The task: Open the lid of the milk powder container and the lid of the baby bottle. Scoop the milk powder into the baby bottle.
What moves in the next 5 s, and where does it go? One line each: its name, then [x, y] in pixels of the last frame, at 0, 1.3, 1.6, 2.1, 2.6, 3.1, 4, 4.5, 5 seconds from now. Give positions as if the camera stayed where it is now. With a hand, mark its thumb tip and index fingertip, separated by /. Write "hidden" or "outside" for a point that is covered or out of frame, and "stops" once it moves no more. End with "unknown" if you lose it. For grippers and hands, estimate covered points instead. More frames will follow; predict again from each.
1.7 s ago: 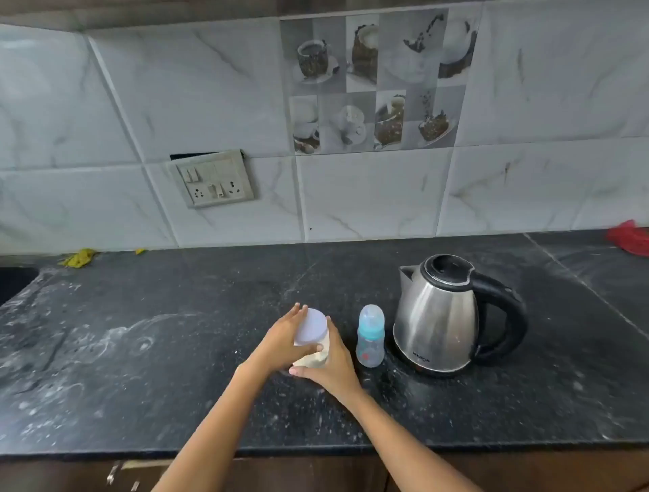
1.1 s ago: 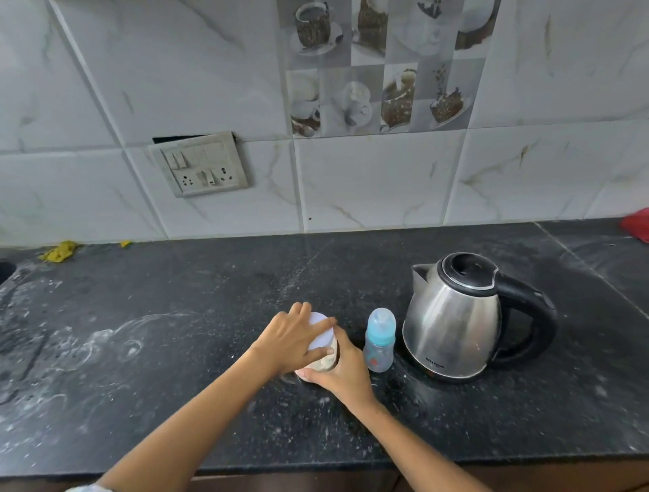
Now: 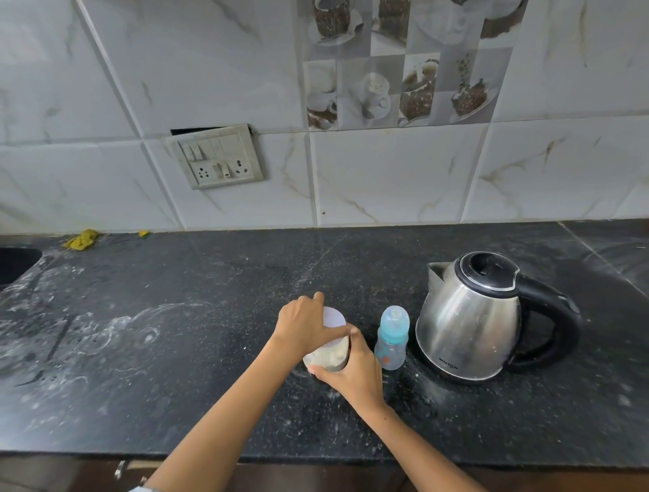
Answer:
lavender round jar lid: [328, 323] [300, 406] [291, 405] stops
clear baby bottle: [390, 351] [390, 351] [390, 351] [395, 348] [396, 347] [400, 348] [384, 363] stops
blue bottle cap with clear dome: [394, 324] [394, 324] [394, 324] [395, 325] [392, 326] [389, 326] [378, 387] [378, 409] [377, 410]
left hand: [351, 332]/[317, 305] [333, 407]/[314, 375] [398, 351]/[369, 305] [405, 342]/[400, 308] [402, 346]/[403, 309] [388, 344]/[398, 305] [387, 407]/[381, 367] [395, 430]/[386, 382] [350, 360]/[315, 323]
right hand: [308, 369]/[339, 329] [380, 379]/[384, 362] [382, 364]/[409, 339] [380, 358]/[390, 331] [372, 355]/[391, 343] [368, 356]/[392, 347] [390, 373]/[406, 355] [411, 381]/[412, 375] [382, 341]/[378, 336]

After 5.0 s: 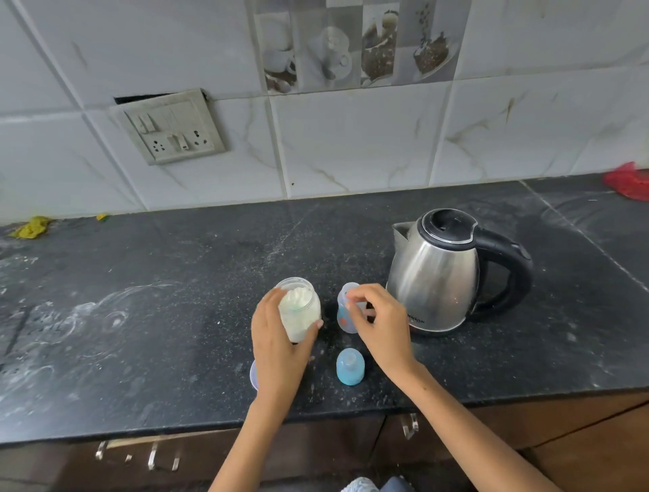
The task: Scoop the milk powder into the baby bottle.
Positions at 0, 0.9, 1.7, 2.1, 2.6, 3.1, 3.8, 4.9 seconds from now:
clear jar of milk powder: [298, 309] [304, 315] [314, 317] [318, 321] [314, 320] [317, 316] [302, 309] [301, 310]
small light blue scoop: hidden hidden [319, 322] [316, 321] [322, 328] [323, 312] [322, 293] [379, 285]
left hand: [320, 322]/[284, 290] [333, 328]/[304, 292] [334, 333]/[308, 289] [336, 335]/[314, 292] [335, 337]/[313, 292] [335, 337]/[311, 289] [319, 322]/[294, 283] [367, 314]/[346, 282]
right hand: [350, 302]/[347, 297] [312, 314]/[303, 318] [340, 313]/[322, 314] [330, 312]/[318, 316] [325, 324]/[316, 325] [324, 309]/[328, 305] [339, 291]/[339, 288] [398, 290]/[399, 288]

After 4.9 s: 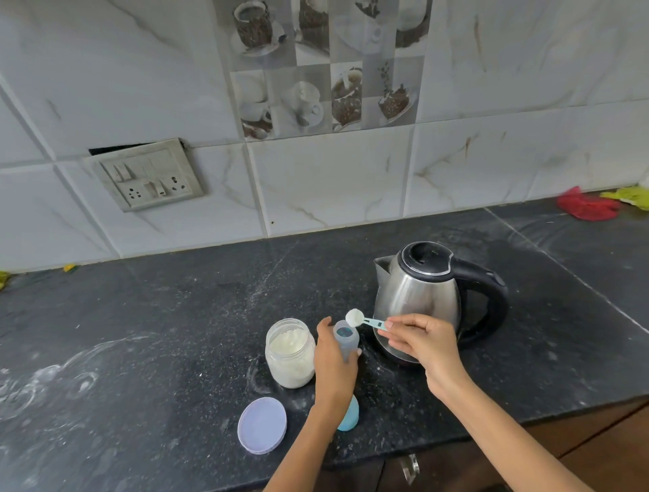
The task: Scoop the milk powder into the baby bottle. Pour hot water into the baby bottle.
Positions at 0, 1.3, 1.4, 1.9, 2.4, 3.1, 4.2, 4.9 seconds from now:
clear baby bottle: [346, 342] [351, 340] [351, 342] [351, 343] [351, 345] hidden [373, 339] [378, 325]
small light blue scoop: [367, 321] [361, 327] [362, 329] [360, 331] [366, 318] [299, 338] [297, 346] [297, 346]
steel electric kettle with black handle: [426, 301] [426, 301] [426, 301] [426, 301] [426, 301] hidden [432, 302] [462, 290]
left hand: [357, 351]/[334, 319] [367, 349]/[351, 323] [367, 350]/[351, 323] [365, 353]/[350, 326] [358, 358]/[335, 320] [313, 381]/[300, 362] [373, 349]/[354, 327] [378, 344]/[364, 315]
right hand: [387, 325]/[387, 322] [381, 348]/[366, 332] [381, 348]/[367, 334] [382, 343]/[369, 336] [380, 321]/[377, 316] [300, 330]/[306, 323] [457, 291]/[459, 264] [438, 269]/[421, 242]

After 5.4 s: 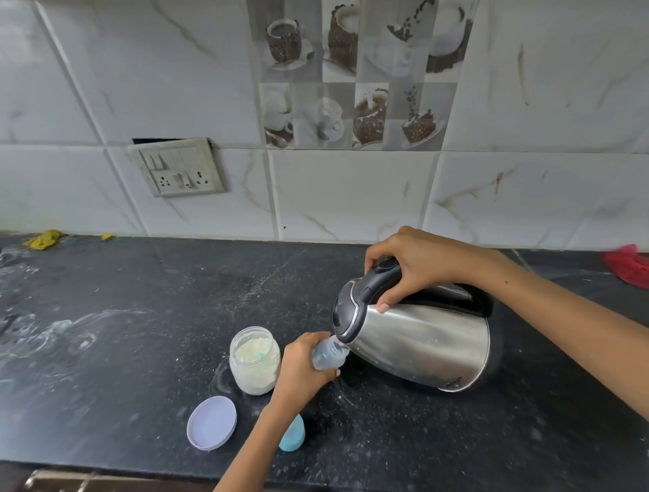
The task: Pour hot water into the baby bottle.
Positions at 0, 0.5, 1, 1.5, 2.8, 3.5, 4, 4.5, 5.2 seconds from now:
right hand: [376, 309]/[370, 280] [366, 311]/[362, 281] [363, 310]/[361, 278] [361, 311]/[359, 278] [356, 298]/[357, 270] [357, 295]/[362, 272] [352, 294]/[358, 273] [351, 291]/[359, 271] [355, 294]/[359, 275]

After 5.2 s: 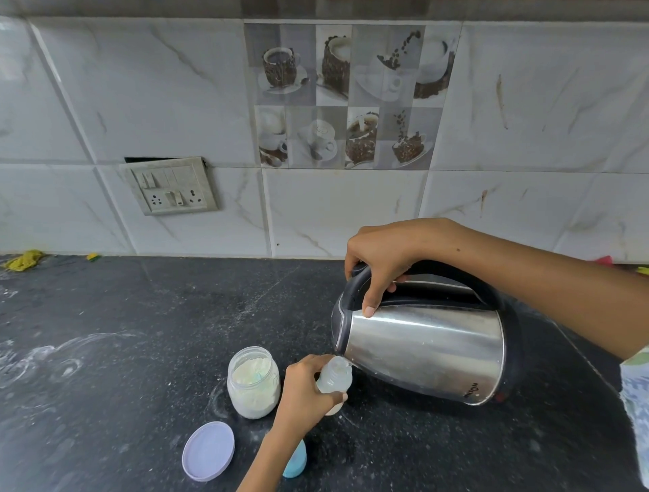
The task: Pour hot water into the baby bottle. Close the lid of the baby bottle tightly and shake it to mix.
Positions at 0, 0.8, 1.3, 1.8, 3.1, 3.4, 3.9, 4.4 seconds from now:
clear baby bottle: [334, 383] [321, 375] [320, 375] [312, 381] [294, 436] [300, 437] [302, 432] [290, 399]
blue bottle cap with clear dome: [295, 460] [295, 460] [295, 460] [295, 460] [334, 448] [341, 443] [343, 436] [335, 348]
steel electric kettle with black handle: [421, 339] [402, 345] [389, 349] [380, 362] [360, 369] stops
left hand: [349, 396]/[341, 359] [335, 382]/[318, 351] [334, 384]/[317, 353] [328, 389]/[309, 355] [316, 448]/[291, 412] [316, 458]/[298, 404] [314, 443]/[310, 407] [303, 402]/[303, 369]
right hand: [360, 311]/[362, 292] [410, 323]/[404, 291] [414, 343]/[423, 313] [405, 352]/[420, 325] [321, 464]/[334, 421] [328, 459]/[341, 418] [331, 449]/[346, 407] [329, 352]/[345, 311]

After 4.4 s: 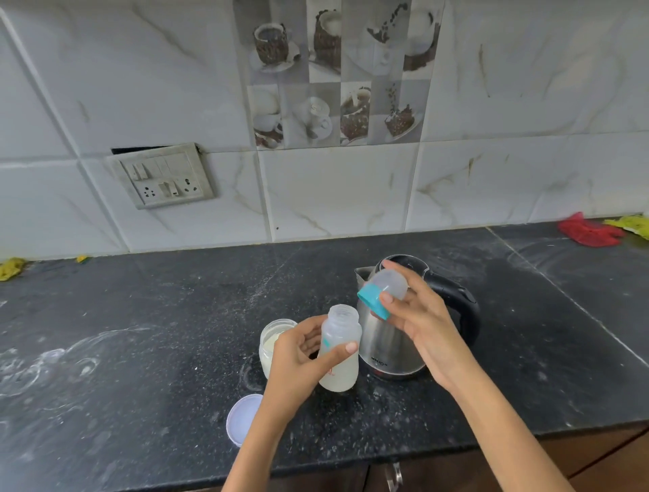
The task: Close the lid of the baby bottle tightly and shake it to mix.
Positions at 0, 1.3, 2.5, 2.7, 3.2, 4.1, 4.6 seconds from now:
clear baby bottle: [340, 349] [327, 344] [332, 351] [334, 356] [331, 358] [332, 360] [327, 357]
blue bottle cap with clear dome: [382, 293] [351, 291] [347, 304] [350, 307] [341, 308] [347, 303] [344, 310]
left hand: [355, 348]/[345, 323] [360, 340]/[338, 307] [362, 347]/[334, 318] [364, 349]/[336, 320] [357, 350]/[334, 321] [354, 358]/[335, 324] [359, 350]/[337, 319]
right hand: [374, 300]/[380, 264] [341, 317]/[345, 270] [327, 334]/[341, 288] [317, 333]/[342, 289] [338, 343]/[339, 284] [350, 332]/[338, 279] [318, 343]/[331, 292]

